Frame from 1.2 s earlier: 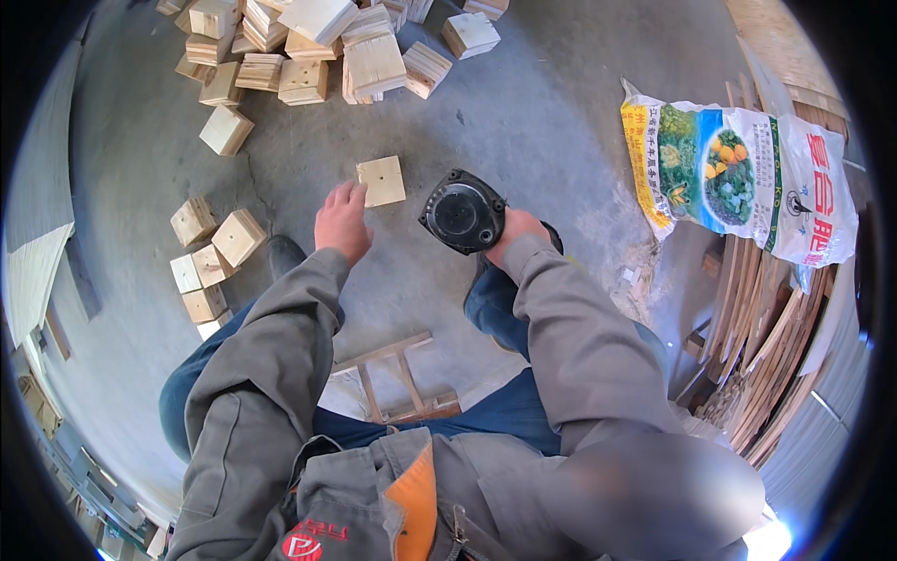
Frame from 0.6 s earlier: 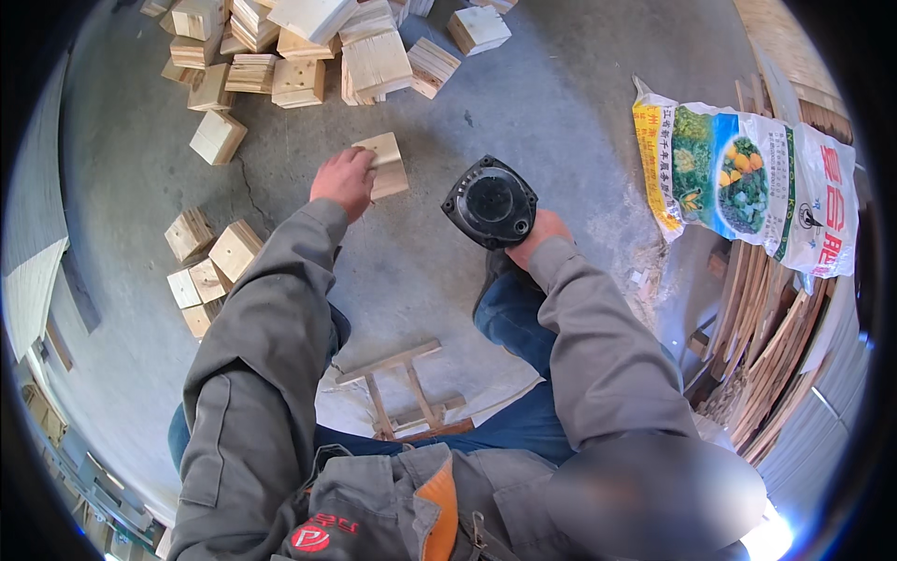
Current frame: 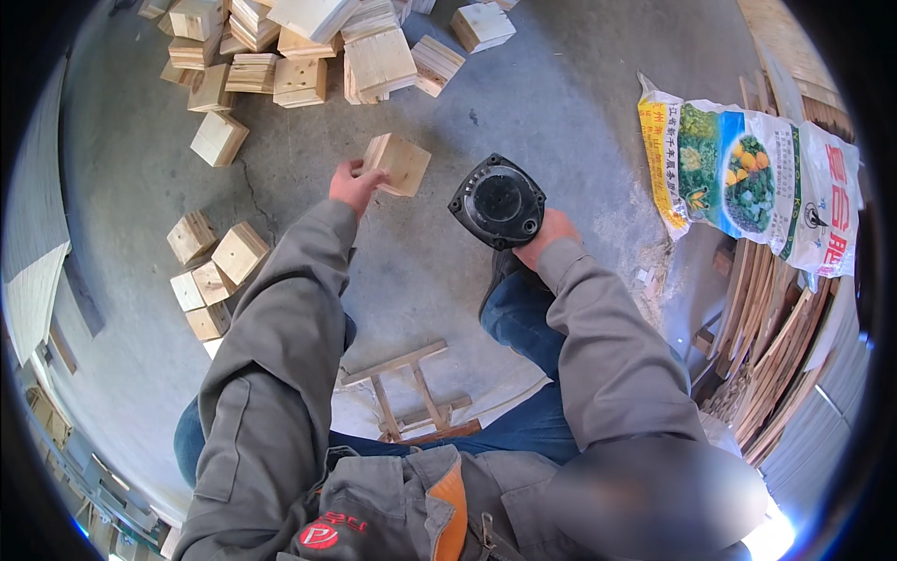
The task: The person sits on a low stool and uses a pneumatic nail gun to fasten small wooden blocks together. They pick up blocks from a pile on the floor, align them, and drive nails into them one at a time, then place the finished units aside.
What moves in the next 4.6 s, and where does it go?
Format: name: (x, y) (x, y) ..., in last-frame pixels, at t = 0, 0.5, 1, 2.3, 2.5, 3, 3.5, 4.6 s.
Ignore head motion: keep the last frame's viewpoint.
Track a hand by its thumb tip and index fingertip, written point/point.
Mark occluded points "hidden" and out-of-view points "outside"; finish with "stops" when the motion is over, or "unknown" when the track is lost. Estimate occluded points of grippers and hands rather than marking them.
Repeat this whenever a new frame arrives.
black and yellow pneumatic nail gun: (499, 203) (501, 204) (503, 189) (478, 172) (519, 158) (515, 195) (499, 199) (501, 198)
square wooden block with a knot: (397, 164) (411, 180) (385, 206) (385, 206) (385, 206) (385, 206) (385, 206) (141, 217)
left hand: (385, 172)/(367, 162) (393, 187)/(391, 197) (465, 250)/(463, 255) (522, 232)/(520, 224) (551, 237)/(541, 223) (502, 281)/(475, 258) (400, 249)/(369, 203) (156, 234)/(129, 199)
right hand: (517, 229)/(523, 225) (520, 231)/(525, 226) (524, 235)/(527, 218) (481, 205)/(480, 169) (494, 208)/(492, 169) (517, 242)/(523, 210) (501, 234)/(513, 216) (506, 233)/(508, 212)

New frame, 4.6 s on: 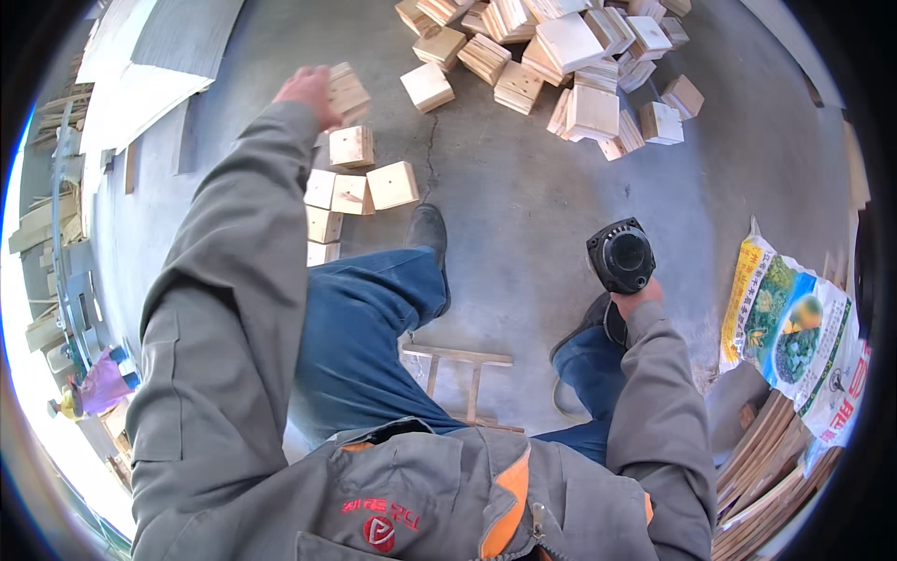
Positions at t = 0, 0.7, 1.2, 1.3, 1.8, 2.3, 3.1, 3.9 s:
black and yellow pneumatic nail gun: (621, 259) (622, 268) (631, 272) (625, 270) (611, 264) (590, 260) stops
square wooden block with a knot: (345, 94) (341, 234) (348, 229) (343, 235) (351, 233) (351, 233) hidden hidden
pale layered wooden block: (593, 112) (593, 112) (593, 112) (593, 112) (593, 112) (593, 112) (593, 112) (566, 131)
left hand: (335, 119)/(327, 76) (349, 252)/(316, 226) (358, 247)/(318, 225) (348, 255)/(312, 234) (333, 217)/(317, 199) (424, 88)/(425, 55) (565, 119)/(571, 68) (547, 125)/(534, 119)

